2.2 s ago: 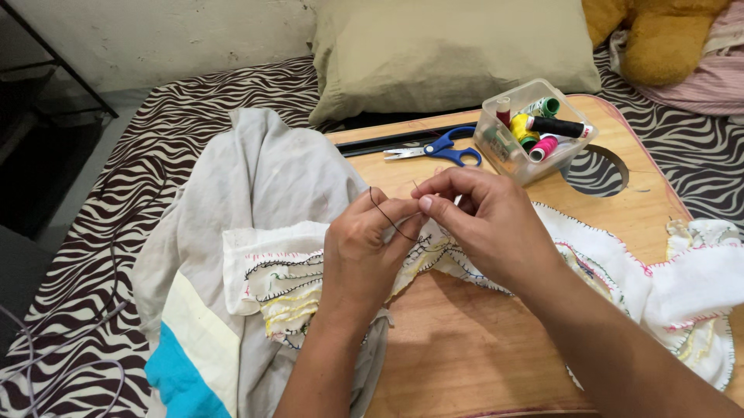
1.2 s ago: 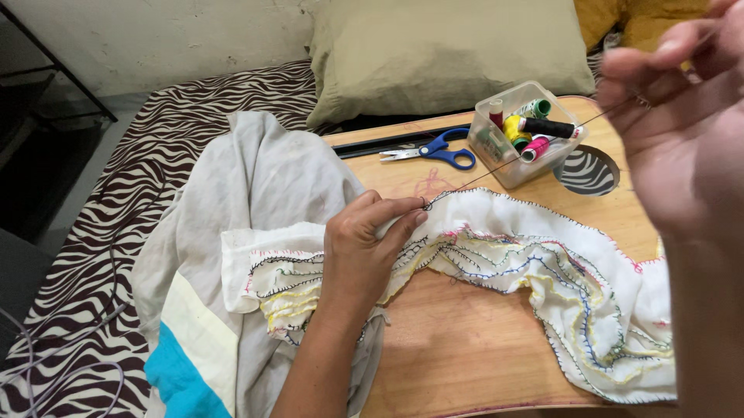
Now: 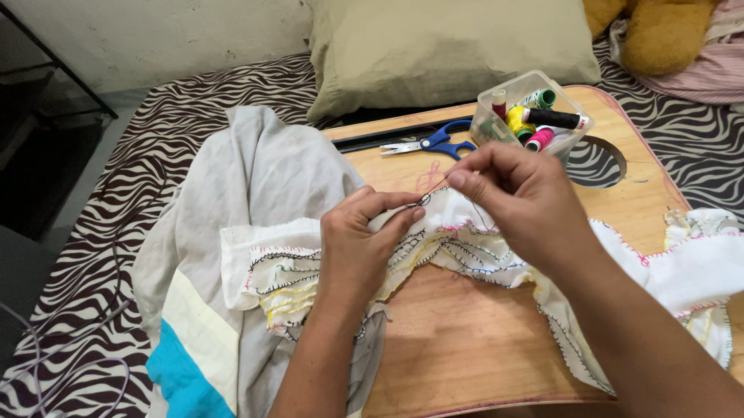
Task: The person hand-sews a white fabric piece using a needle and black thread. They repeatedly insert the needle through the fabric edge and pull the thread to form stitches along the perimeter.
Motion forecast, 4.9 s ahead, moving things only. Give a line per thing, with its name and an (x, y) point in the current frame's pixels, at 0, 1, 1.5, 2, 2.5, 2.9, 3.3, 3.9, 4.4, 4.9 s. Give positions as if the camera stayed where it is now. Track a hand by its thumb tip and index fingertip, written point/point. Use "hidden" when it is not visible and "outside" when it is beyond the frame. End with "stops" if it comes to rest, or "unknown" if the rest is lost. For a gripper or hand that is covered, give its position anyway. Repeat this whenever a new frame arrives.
white fabric with stitched edges: (488, 250) (504, 240) (503, 240) (487, 258) (486, 253) (508, 243) (481, 257) (519, 243) (581, 255) (581, 255)
needle with black thread: (449, 180) (496, 139) (495, 152) (442, 200) (461, 190) (480, 205) (431, 197) (548, 174) (590, 207) (572, 209)
left hand: (420, 213)/(414, 197) (423, 213)/(416, 201) (418, 209)/(413, 198) (425, 216)/(414, 199) (412, 210)/(404, 199) (410, 206)/(404, 195) (414, 209)/(410, 195) (395, 195)/(391, 189) (523, 165)/(522, 122) (517, 148)/(503, 171)
right hand: (457, 177)/(456, 181) (510, 133)/(516, 136) (524, 148)/(517, 148) (446, 208)/(438, 203) (464, 199)/(461, 196) (517, 205)/(518, 190) (439, 208)/(443, 191) (565, 167)/(560, 173) (577, 159)/(564, 168) (582, 178)/(570, 184)

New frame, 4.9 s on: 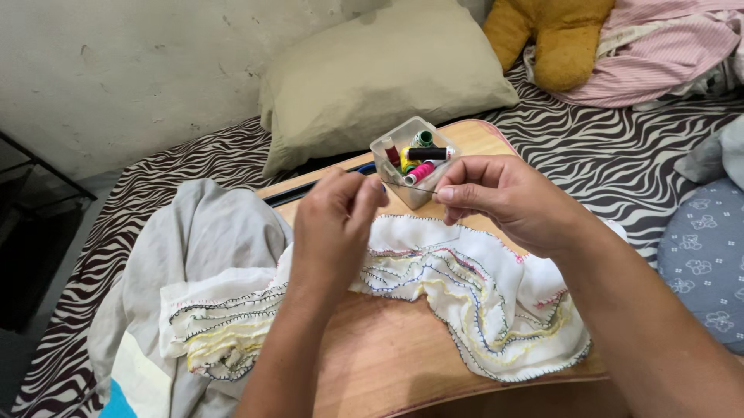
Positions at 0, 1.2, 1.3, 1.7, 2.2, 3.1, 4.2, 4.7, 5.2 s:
white fabric with stitched edges: (424, 261) (424, 261) (424, 261) (418, 257) (404, 262) (387, 280) (393, 281) (402, 266) (391, 265)
needle with black thread: (448, 221) (516, 161) (517, 164) (515, 136) (390, 78) (374, 229) (385, 232) (424, 135) (393, 179)
left hand: (377, 180)/(377, 199) (392, 249)/(383, 211) (380, 239)/(372, 203) (316, 248)/(303, 235) (333, 263)/(318, 230) (291, 280)/(279, 251) (338, 265)/(331, 253) (337, 251)/(335, 242) (329, 250)/(327, 240)
right hand: (445, 194)/(442, 200) (525, 129)/(524, 132) (527, 128)/(530, 128) (537, 85)/(535, 88) outside (387, 240)/(381, 239) (402, 252)/(392, 249) (440, 111)/(432, 106) unknown

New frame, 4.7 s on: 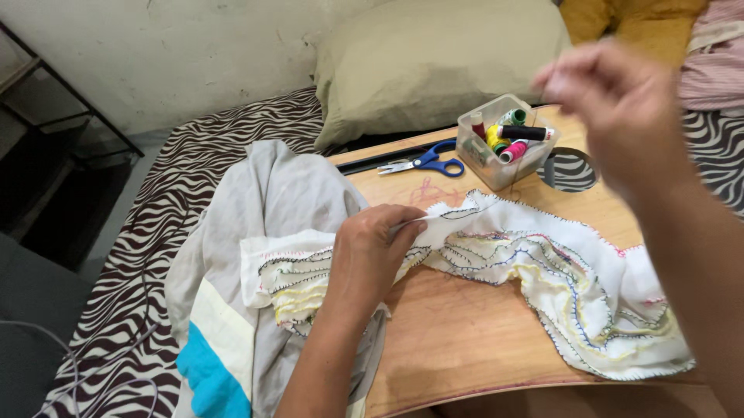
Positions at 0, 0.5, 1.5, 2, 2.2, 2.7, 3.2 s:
white fabric with stitched edges: (500, 244) (492, 241) (491, 217) (485, 209) (485, 210) (450, 252) (455, 254)
needle with black thread: (537, 110) (494, 153) (420, 229) (424, 227) (424, 227) (423, 218) (419, 201)
left hand: (422, 224)/(418, 215) (415, 222)/(411, 212) (407, 215)/(399, 212) (405, 214)/(398, 209) (405, 215)/(398, 210) (409, 220)/(408, 211) (418, 225)/(413, 209)

